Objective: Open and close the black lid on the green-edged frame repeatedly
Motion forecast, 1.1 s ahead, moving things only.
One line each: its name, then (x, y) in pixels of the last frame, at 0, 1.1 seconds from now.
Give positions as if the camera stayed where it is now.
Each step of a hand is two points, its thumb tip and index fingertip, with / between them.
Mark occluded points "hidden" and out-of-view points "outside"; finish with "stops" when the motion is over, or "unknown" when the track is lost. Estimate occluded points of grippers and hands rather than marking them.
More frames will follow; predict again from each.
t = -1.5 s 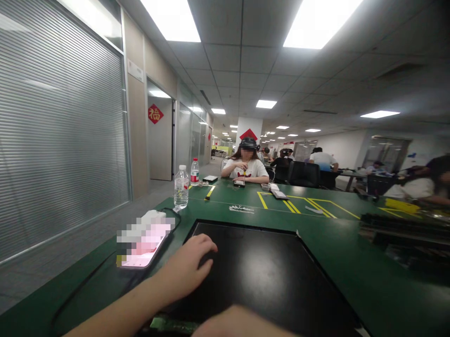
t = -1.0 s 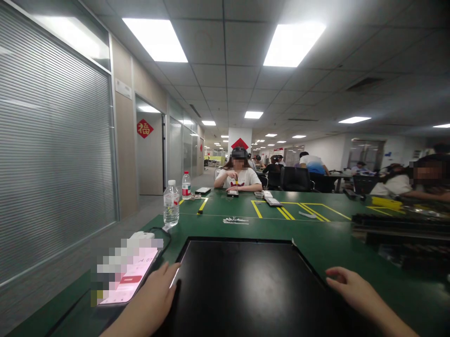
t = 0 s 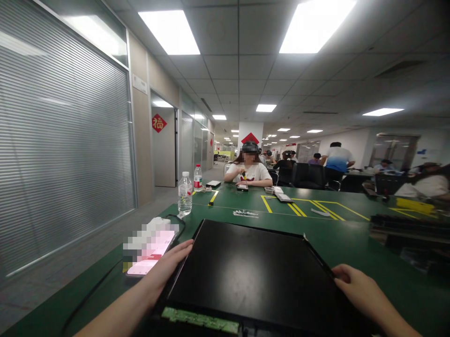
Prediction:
left hand: (195, 248)/(195, 241) (203, 254)/(205, 240)

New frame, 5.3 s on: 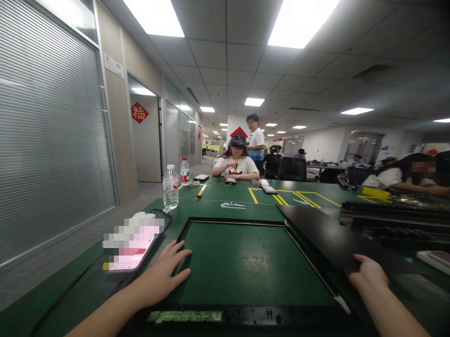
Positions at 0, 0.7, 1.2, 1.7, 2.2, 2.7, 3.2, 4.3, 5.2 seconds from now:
flat black lid panel: (336, 235) (334, 235) (301, 231) (269, 227) (245, 238) (228, 239) (232, 242) (237, 249) (237, 250)
left hand: (190, 269)/(193, 253) (187, 269)/(190, 249) (182, 254)/(183, 236) (173, 229)/(178, 224) (172, 232)/(174, 220) (169, 229)/(169, 214) (176, 241)/(183, 219) (187, 252)/(191, 228) (188, 252)/(192, 233)

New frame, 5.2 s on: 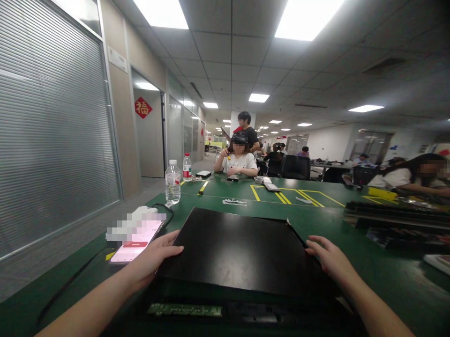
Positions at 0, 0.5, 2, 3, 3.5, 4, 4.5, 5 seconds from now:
flat black lid panel: (239, 247) (238, 247) (237, 248) (237, 251) (239, 255) stops
left hand: (188, 248)/(193, 229) (185, 249)/(190, 229) (184, 243)/(187, 228) (183, 246)/(185, 233) (180, 252)/(184, 239) (176, 254)/(180, 240) (174, 256)/(180, 242) (181, 259)/(186, 241)
right hand: (308, 240)/(307, 238) (306, 243)/(306, 243) (309, 250)/(304, 248) (312, 251)/(305, 248) (311, 252)/(304, 249) (307, 251)/(302, 250) stops

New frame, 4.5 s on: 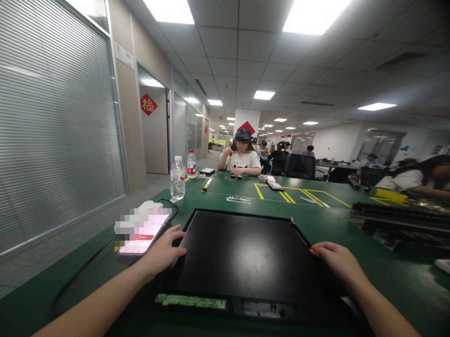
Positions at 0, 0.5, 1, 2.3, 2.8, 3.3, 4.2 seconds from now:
left hand: (183, 249)/(188, 235) (190, 252)/(194, 235) (171, 288)/(194, 248) (166, 289)/(193, 255) (184, 247)/(189, 237) (180, 244)/(189, 240) (180, 246)/(189, 241)
right hand: (317, 249)/(312, 250) (316, 249)/(312, 250) (304, 247)/(296, 240) (301, 253)/(296, 251) (313, 247)/(308, 245) (314, 258)/(306, 252) (327, 267)/(307, 252)

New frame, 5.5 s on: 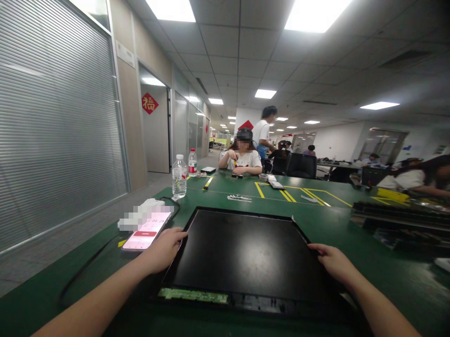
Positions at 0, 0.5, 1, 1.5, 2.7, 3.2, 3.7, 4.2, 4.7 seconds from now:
flat black lid panel: (246, 248) (246, 248) (247, 248) (248, 243) (249, 242) (249, 240) (252, 240) (255, 225) (277, 234)
left hand: (179, 241)/(193, 237) (180, 241)/(191, 235) (182, 240)/(194, 226) (188, 235)/(191, 217) (195, 234)/(195, 219) (198, 231)/(200, 217) (199, 228)/(203, 210) (189, 217)/(193, 203) (197, 228)/(199, 216)
right hand: (319, 259)/(304, 248) (320, 258)/(305, 247) (322, 258)/(307, 247) (326, 257)/(310, 243) (325, 257)/(310, 245) (327, 258)/(311, 245) (323, 249)/(316, 238) (327, 231)/(317, 224) (342, 231)/(327, 222)

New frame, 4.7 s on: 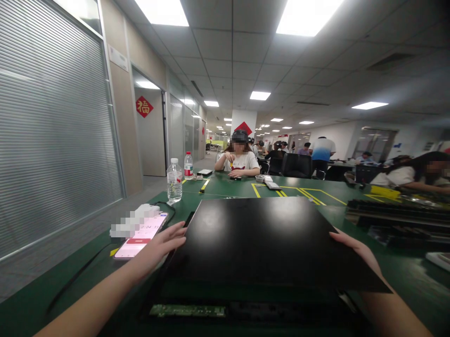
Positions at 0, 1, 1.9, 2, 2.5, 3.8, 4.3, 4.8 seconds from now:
flat black lid panel: (266, 238) (351, 232) (351, 234) (349, 233) (346, 235) hidden hidden (247, 236)
left hand: (184, 235)/(188, 222) (185, 253)/(189, 235) (186, 256)/(189, 238) (185, 257)/(189, 238) (185, 257)/(190, 240) (185, 255)/(189, 237) (180, 229)/(182, 222) (176, 223)/(184, 217)
right hand: (328, 233)/(315, 223) (384, 243)/(404, 253) (369, 252)/(386, 260) (364, 253)/(380, 258) (360, 254)/(371, 255) unknown

